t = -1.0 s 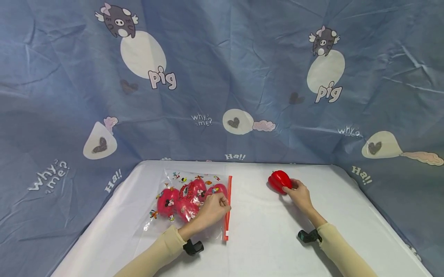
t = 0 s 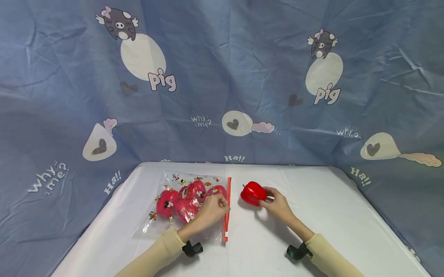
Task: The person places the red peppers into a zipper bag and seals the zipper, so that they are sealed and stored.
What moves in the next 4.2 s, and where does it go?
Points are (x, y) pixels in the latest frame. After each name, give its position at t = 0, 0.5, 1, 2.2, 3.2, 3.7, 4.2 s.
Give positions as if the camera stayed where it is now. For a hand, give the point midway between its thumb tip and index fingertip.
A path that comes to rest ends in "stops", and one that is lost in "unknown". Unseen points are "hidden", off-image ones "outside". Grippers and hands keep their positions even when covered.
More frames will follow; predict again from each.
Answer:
red bell pepper: (253, 194) (248, 197) (243, 203) (235, 208) (227, 209) hidden hidden
right hand: (257, 194) (252, 198) (246, 203) (236, 208) (226, 207) (222, 208) (222, 211)

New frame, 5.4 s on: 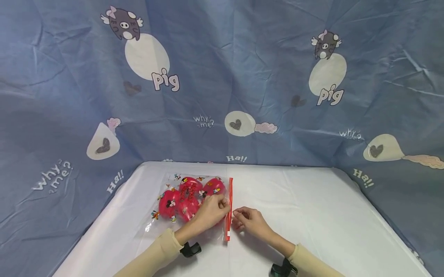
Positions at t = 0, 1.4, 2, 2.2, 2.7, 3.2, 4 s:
red bell pepper: hidden (214, 203) (214, 203) (214, 203) (219, 207) (222, 213) (224, 215)
clear cartoon-print zipper bag with red peppers: (190, 205) (190, 204) (191, 203) (191, 203) (196, 206) (201, 210) (202, 210)
left hand: (222, 208) (222, 233) (224, 229) (224, 228) (228, 236) (233, 246) (234, 246)
right hand: (229, 214) (227, 230) (224, 221) (225, 221) (230, 211) (238, 193) (238, 186)

